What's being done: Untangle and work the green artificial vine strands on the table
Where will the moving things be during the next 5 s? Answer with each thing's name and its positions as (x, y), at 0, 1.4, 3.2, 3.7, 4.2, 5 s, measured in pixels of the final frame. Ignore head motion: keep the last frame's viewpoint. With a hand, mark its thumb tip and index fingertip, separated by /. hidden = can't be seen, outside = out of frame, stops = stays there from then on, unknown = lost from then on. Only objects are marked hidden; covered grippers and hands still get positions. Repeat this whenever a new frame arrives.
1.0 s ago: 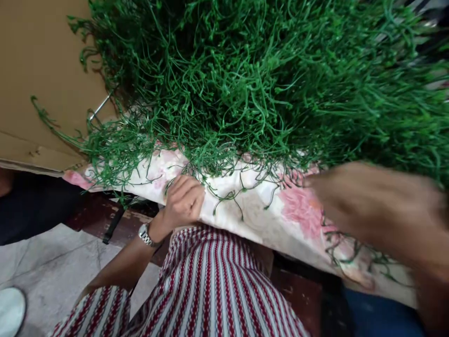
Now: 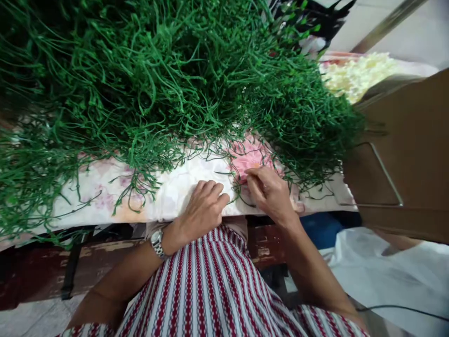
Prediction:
tangled clump of green vine strands: (146, 164) (146, 164) (146, 164) (137, 163) (182, 163) (206, 165)
left hand: (220, 200)/(221, 202) (200, 178)/(202, 184) outside (87, 165)/(90, 161) (183, 192)/(182, 192) (174, 168)/(170, 153)
right hand: (250, 178)/(244, 175) (239, 182)/(238, 183) unknown

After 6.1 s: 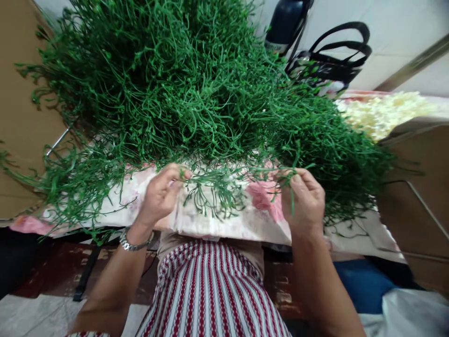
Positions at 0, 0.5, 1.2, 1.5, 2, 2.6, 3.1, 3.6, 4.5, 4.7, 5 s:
tangled clump of green vine strands: (219, 187) (229, 179) (225, 182) (221, 194) (187, 201) stops
small green vine sprig: hidden hidden (302, 170) (281, 182) (264, 206) (254, 204) (259, 209) (254, 209) hidden hidden hidden
left hand: (181, 181)/(183, 184) (167, 171)/(167, 176) (152, 175)/(151, 177) (156, 166)/(170, 154) (253, 200)/(272, 197) (244, 198)/(251, 202) (254, 211)/(251, 213) (247, 211)/(250, 218) (251, 222)/(246, 233) (247, 226)/(244, 235) (237, 235)/(236, 246)
right hand: (290, 175)/(287, 172) (293, 175)/(289, 175) (311, 167)/(313, 166) (288, 185)/(287, 182) (261, 207)/(262, 201) (285, 210)/(294, 185) (258, 213)/(254, 206) (259, 212)/(246, 201) (267, 229)/(258, 221) (266, 229)/(264, 231) (268, 241)/(271, 252)

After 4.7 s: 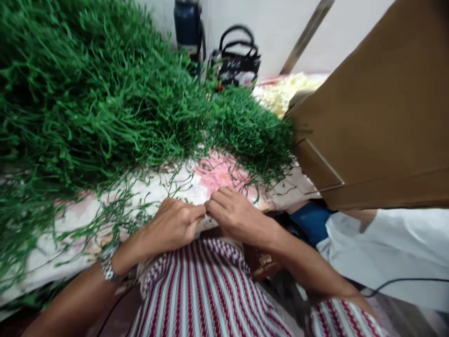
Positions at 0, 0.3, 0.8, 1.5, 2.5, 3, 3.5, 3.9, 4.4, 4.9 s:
small green vine sprig: hidden hidden (202, 199) (192, 199) (199, 205) (200, 229) (195, 222) (203, 224) (203, 227) (195, 222)
left hand: (195, 216)/(196, 225) (187, 227)/(187, 239) (192, 202)/(193, 207) (187, 196)/(187, 198) (189, 205)/(187, 211) (195, 228)/(182, 236) (189, 217)/(181, 223) (191, 223)/(189, 228) (190, 216)/(189, 223) (189, 228)/(179, 237)
right hand: (212, 212)/(212, 214) (212, 223)/(219, 230) (207, 197)/(202, 199) (191, 206)/(187, 200) (193, 210)/(193, 211) (198, 230)/(205, 236) (199, 214)/(197, 222) (200, 230)/(200, 226) (195, 218)/(201, 221) (207, 242)/(221, 244)

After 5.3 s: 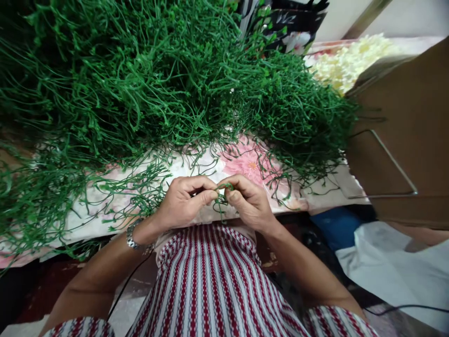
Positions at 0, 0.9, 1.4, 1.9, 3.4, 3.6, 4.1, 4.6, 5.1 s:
small green vine sprig: (222, 194) (228, 222) (228, 192) (219, 202) outside hidden hidden hidden hidden
small green vine sprig: hidden hidden hidden hidden (238, 183) (234, 182) (217, 179) (214, 175) (218, 196)
left hand: (220, 193)/(218, 198) (220, 214)/(210, 221) (223, 189)/(216, 197) (219, 191)/(213, 197) (227, 167)/(224, 177) (227, 158)/(228, 164) (202, 159)/(209, 163) (208, 179)/(210, 173) (212, 191)/(213, 190)
right hand: (225, 193)/(221, 191) (232, 215)/(241, 222) (217, 198)/(222, 199) (223, 203)/(225, 208) outside (326, 37)/(322, 39) (223, 170)/(217, 173) (222, 177)/(214, 170) (221, 193)/(217, 190)

